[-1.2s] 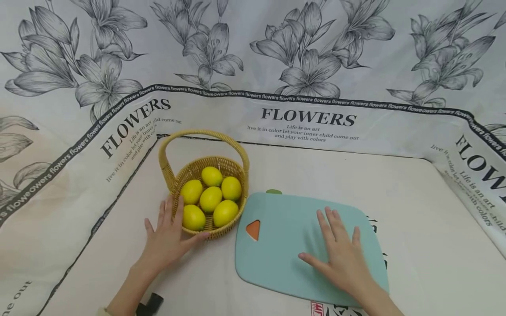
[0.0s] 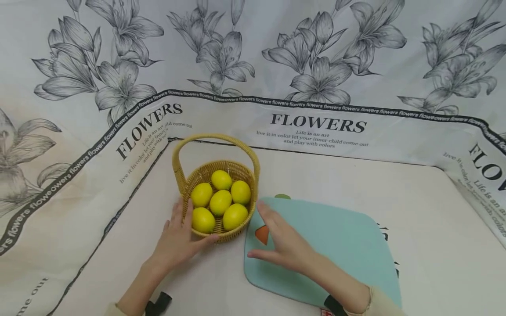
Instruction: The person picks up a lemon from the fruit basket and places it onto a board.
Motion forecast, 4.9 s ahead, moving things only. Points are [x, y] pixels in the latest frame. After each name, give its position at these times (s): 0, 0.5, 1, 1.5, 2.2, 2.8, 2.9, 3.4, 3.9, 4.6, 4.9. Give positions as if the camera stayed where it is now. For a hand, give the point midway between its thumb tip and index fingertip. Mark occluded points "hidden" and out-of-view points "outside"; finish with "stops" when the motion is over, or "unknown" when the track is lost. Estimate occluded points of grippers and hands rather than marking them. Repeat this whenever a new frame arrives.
yellow lemon: [203, 220] [203, 220] [203, 220] [203, 220] [203, 220] [205, 222] [205, 222] [205, 221] [211, 215] [225, 208] [236, 212]
right hand: [260, 226] [235, 215] [222, 207] [215, 213] [207, 220] [211, 221] [211, 222] [209, 222] [217, 215] [232, 213] [243, 213]

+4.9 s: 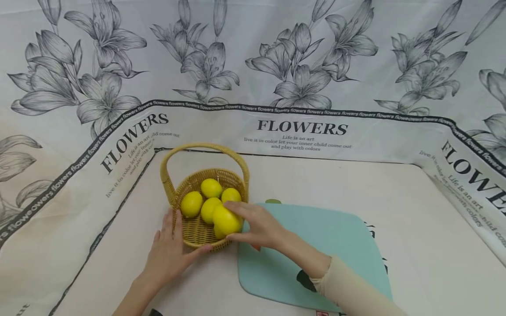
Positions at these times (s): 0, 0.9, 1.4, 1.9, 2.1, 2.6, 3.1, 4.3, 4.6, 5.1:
yellow lemon: [227, 219] [271, 215] [285, 217] [285, 223] [286, 223] [284, 224] stops
right hand: [234, 220] [277, 216] [291, 217] [292, 222] [292, 222] [294, 222] [277, 214] [230, 216] [228, 225] [228, 233]

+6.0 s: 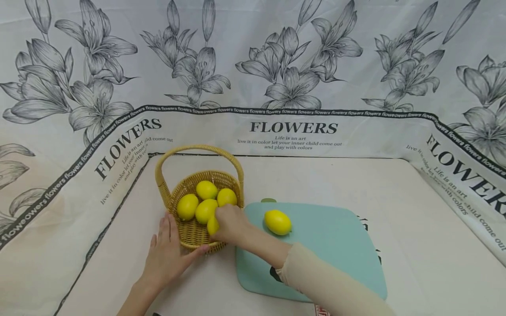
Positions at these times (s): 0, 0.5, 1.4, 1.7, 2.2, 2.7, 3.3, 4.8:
yellow lemon: [215, 224] [216, 220] [260, 215] [286, 212] [312, 219] [310, 227] [308, 230] [305, 228]
right hand: [223, 232] [222, 222] [265, 214] [291, 212] [317, 218] [316, 226] [314, 229] [259, 219]

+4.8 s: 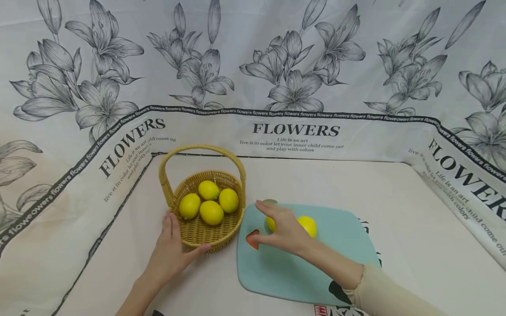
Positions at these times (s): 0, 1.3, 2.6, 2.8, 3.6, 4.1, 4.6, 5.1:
yellow lemon: [211, 212] [211, 212] [208, 213] [208, 213] [210, 213] [214, 217] [225, 220] [243, 219]
right hand: [260, 220] [216, 213] [219, 211] [219, 211] [218, 214] [221, 217] [232, 220] [250, 220]

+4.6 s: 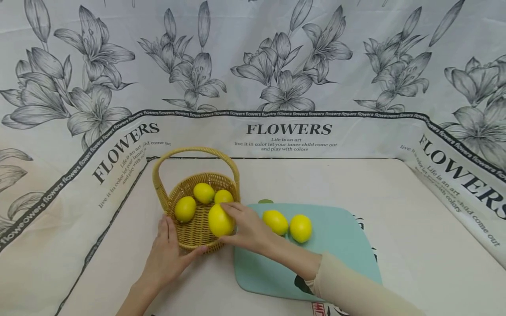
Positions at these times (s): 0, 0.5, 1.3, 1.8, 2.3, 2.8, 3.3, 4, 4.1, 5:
yellow lemon: [221, 221] [238, 220] [288, 208] [314, 210] [333, 218] [334, 230] [334, 232] stops
right hand: [228, 221] [245, 220] [294, 209] [321, 211] [340, 219] [342, 229] unknown

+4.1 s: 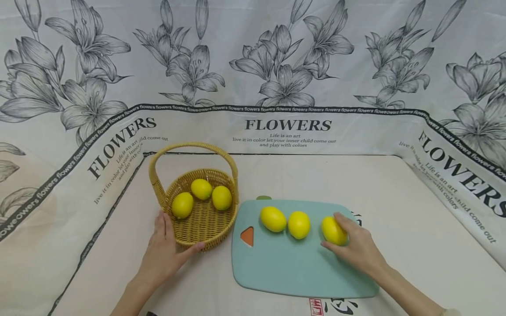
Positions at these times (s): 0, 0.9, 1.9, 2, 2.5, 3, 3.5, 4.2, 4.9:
right hand: [335, 227] [316, 221] [280, 221] [274, 221] [253, 221] [235, 221] [221, 220] [206, 215] [191, 202]

